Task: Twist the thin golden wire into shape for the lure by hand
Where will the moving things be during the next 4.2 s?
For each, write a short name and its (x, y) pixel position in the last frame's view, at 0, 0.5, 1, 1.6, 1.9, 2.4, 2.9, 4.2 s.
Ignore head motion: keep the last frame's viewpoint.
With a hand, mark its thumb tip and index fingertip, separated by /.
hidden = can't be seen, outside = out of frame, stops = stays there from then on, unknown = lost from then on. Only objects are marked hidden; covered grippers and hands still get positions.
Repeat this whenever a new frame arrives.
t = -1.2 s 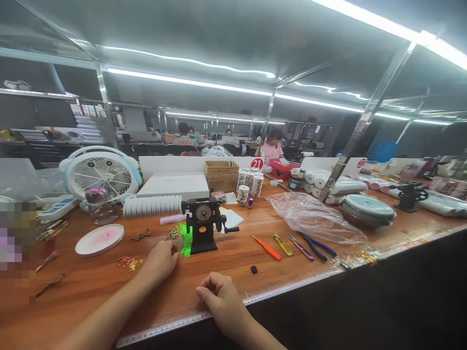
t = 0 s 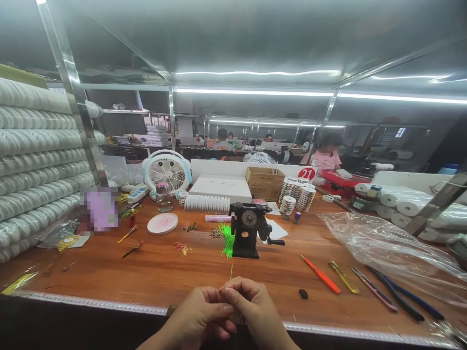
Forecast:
thin golden wire lure piece: (231, 275) (226, 266) (244, 267) (246, 271) (247, 272) (242, 283) (237, 288) (230, 296)
left hand: (240, 306)/(241, 310) (229, 275)/(229, 276) (242, 273)/(244, 278) (245, 276)/(245, 288) (248, 278)/(243, 297) (248, 286)/(241, 313) (248, 299)/(240, 333) (249, 314)/(235, 341)
right hand: (226, 289)/(225, 298) (250, 269)/(249, 276) (253, 281)/(257, 292) (252, 282)/(255, 294) (255, 279)/(255, 291) (254, 288)/(256, 306) (251, 299)/(253, 320) (241, 314)/(246, 330)

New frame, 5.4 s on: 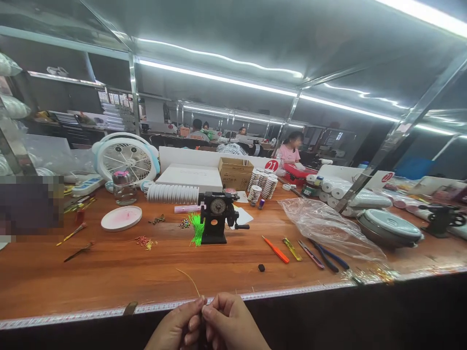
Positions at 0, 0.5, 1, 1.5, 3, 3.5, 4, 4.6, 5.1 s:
thin golden wire lure piece: (193, 284) (193, 284) (193, 284) (205, 289) (218, 288) (215, 284) (211, 279) (202, 279) (203, 281)
orange-handled awl: (277, 250) (277, 250) (277, 250) (277, 250) (277, 250) (271, 238) (223, 268) (210, 283) (212, 285)
left hand: (206, 297)/(192, 328) (206, 300)/(190, 332) (206, 299)/(189, 332) (213, 302)/(208, 307) unknown
right hand: (203, 305)/(208, 318) (200, 300)/(206, 315) (200, 305)/(206, 318) (207, 300)/(212, 309) (222, 297)/(223, 296) (270, 241)/(271, 236) (223, 271)/(223, 288) (217, 291)/(202, 280) (214, 287)/(215, 302)

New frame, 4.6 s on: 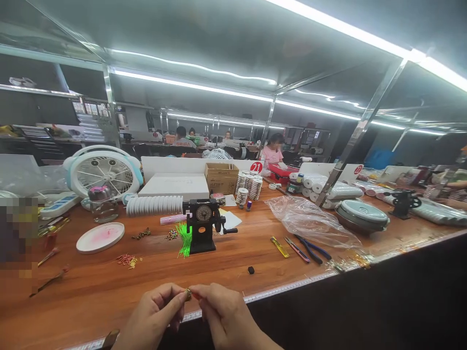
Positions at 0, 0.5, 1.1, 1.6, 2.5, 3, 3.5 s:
thin golden wire lure piece: (188, 294) (189, 295) (193, 294) (193, 295) (194, 301) (195, 277) (188, 259)
orange-handled awl: (198, 297) (201, 298) (201, 298) (201, 299) (208, 309) (218, 299) (211, 295)
left hand: (190, 290)/(182, 316) (192, 289)/(189, 313) (195, 294)/(189, 314) (196, 291)/(189, 311) (194, 294)/(198, 307) (196, 272)/(196, 286) (193, 241)/(190, 247)
right hand: (204, 304)/(188, 295) (202, 300)/(204, 316) (201, 297)/(203, 316) (201, 298)/(205, 320) (207, 311)/(190, 301) (214, 283)/(211, 300) (187, 300)/(187, 303)

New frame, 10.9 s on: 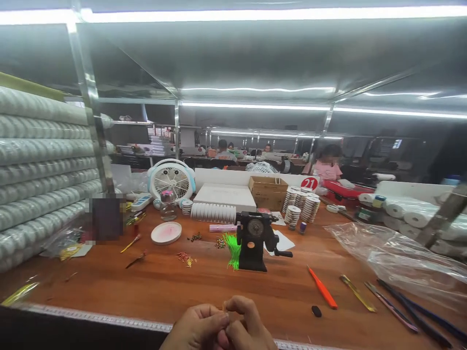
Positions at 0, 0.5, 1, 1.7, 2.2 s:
thin golden wire lure piece: hidden (225, 324) (234, 324) (235, 333) (228, 322)

